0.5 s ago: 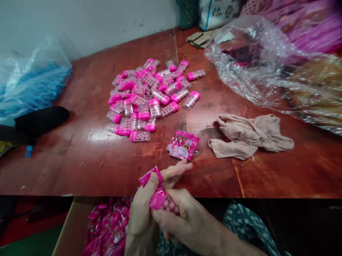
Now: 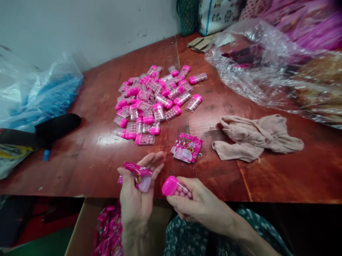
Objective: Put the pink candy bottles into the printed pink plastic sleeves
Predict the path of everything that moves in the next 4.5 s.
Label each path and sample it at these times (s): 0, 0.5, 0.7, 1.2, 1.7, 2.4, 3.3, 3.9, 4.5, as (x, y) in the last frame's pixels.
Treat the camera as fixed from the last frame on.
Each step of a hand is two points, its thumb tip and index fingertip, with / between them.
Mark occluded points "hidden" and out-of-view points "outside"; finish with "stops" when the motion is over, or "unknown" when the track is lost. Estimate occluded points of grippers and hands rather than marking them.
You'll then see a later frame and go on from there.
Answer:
pink-capped candy bottle: (177, 188) (214, 157) (224, 156) (224, 156) (224, 156) (224, 156) (224, 156) (220, 154) (200, 181)
printed pink plastic sleeve: (137, 176) (155, 177) (163, 179) (174, 179) (177, 180) (172, 173) (175, 177) (172, 172) (178, 173)
left hand: (119, 167)/(151, 158) (134, 168)/(166, 154) (143, 172)/(174, 154) (172, 174)/(165, 174) (171, 174)/(170, 174) (162, 168)/(165, 166) (167, 173)/(171, 170) (162, 167)/(165, 164) (170, 163)/(174, 161)
right hand: (170, 199)/(177, 207) (208, 159)/(214, 148) (197, 171)/(195, 159) (184, 174)/(182, 182) (184, 170)/(184, 184) (186, 169)/(181, 166) (181, 173)/(177, 169) (218, 160)/(222, 144) (205, 190)/(192, 170)

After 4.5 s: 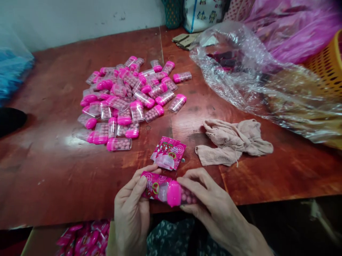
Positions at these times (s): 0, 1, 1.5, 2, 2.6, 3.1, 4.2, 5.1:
pink-capped candy bottle: (182, 195) (182, 182) (185, 180) (182, 181) (177, 184) (167, 178) hidden hidden
printed pink plastic sleeve: (157, 186) (159, 169) (164, 166) (161, 167) (158, 168) (159, 170) hidden hidden
left hand: (148, 176)/(153, 171) (176, 181)/(167, 169) (177, 179)/(173, 180) (175, 177)/(172, 176) (172, 176)/(172, 177) (168, 176)/(172, 179) unknown
right hand: (188, 204)/(173, 183) (183, 192)/(177, 170) (182, 190)/(181, 169) (174, 193)/(178, 171) (175, 193)/(178, 166) (177, 187)/(176, 165) (227, 144)/(227, 138) (182, 156)/(178, 154)

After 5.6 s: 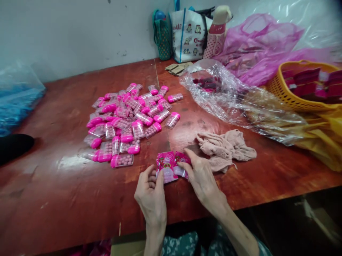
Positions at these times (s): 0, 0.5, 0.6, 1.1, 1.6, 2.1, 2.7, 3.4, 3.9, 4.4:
pink-capped candy bottle: (122, 161) (122, 161) (122, 161) (122, 161) (122, 161) (122, 161) (122, 161) (143, 174) (141, 191) (144, 190)
printed pink plastic sleeve: (166, 167) (174, 176) (172, 178) (151, 186) (151, 190) (145, 195) (114, 203) (99, 198) (119, 193) (119, 185)
left hand: (161, 171)/(155, 166) (172, 174)/(172, 170) (169, 174)/(169, 172) (149, 179)/(146, 178) (148, 187)/(145, 180) (129, 186)/(137, 193) (100, 194)/(103, 196) (83, 199)/(83, 205) (104, 187)/(103, 190) (121, 175)/(116, 172)

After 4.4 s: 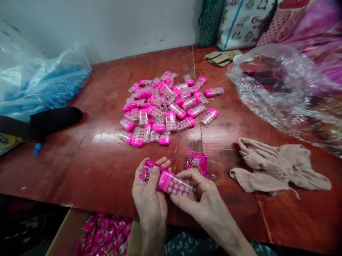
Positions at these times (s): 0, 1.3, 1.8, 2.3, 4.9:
pink-capped candy bottle: (175, 186) (176, 185) (181, 180) (184, 183) hidden
printed pink plastic sleeve: (153, 174) (157, 165) (165, 163) (169, 163) hidden
left hand: (157, 165)/(151, 160) (171, 170)/(179, 167) (166, 170)/(180, 170) (170, 174)/(182, 169) (193, 174)/(191, 165)
right hand: (173, 196)/(174, 184) (172, 195)/(174, 182) (177, 189)/(180, 179) (178, 188)/(182, 176) (209, 167)/(208, 171)

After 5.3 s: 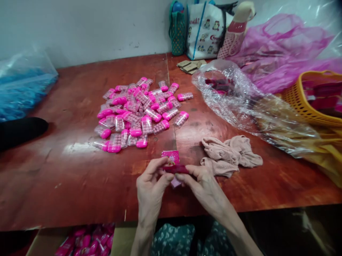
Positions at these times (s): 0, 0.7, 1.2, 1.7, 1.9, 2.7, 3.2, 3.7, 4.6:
pink-capped candy bottle: (181, 119) (181, 119) (181, 119) (181, 119) (181, 119) (163, 154) (163, 154) (164, 157) (162, 160)
printed pink plastic sleeve: (174, 173) (155, 172) (156, 156) (153, 162) (137, 151) (138, 145) (142, 140) (143, 137) (144, 139)
left hand: (171, 172)/(169, 161) (159, 160)/(156, 161) (153, 151)/(146, 147) (148, 154)/(147, 159) (132, 147)/(131, 149) (134, 141)/(132, 143) (139, 138)/(149, 139) (151, 140)/(153, 138) (148, 144)/(160, 146)
right hand: (179, 173)/(176, 182) (161, 166)/(159, 182) (161, 156)/(160, 172) (166, 155)/(166, 172) (176, 121)/(176, 132) (160, 160)/(157, 146) (163, 160)/(157, 142) (164, 161)/(160, 149) (160, 164)/(154, 148)

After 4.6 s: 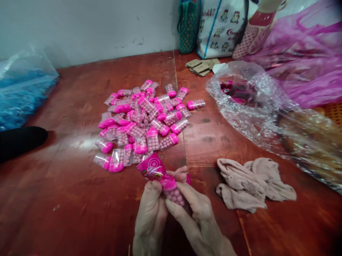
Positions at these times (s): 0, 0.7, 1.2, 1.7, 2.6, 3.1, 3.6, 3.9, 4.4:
pink-capped candy bottle: (173, 193) (171, 194) (173, 191) (175, 194) (173, 191) (176, 187) (173, 190) (176, 187) (181, 185)
printed pink plastic sleeve: (153, 169) (151, 174) (152, 173) (154, 172) (153, 173) (162, 166) (170, 168) (178, 166) (191, 168)
left hand: (158, 178)/(171, 176) (172, 184)/(180, 182) (166, 177)/(181, 184) (170, 183)/(186, 182) (165, 181)/(172, 172) (167, 183)/(181, 175) (176, 194)/(180, 192) (185, 190)/(187, 186) (185, 193)/(189, 196)
right hand: (172, 203)/(165, 181) (173, 206)/(170, 186) (173, 203)/(165, 192) (171, 204)/(166, 196) (167, 201)/(164, 206) (171, 197)/(168, 189) (177, 182)/(169, 184) (181, 179)/(176, 183) (179, 182)/(180, 182)

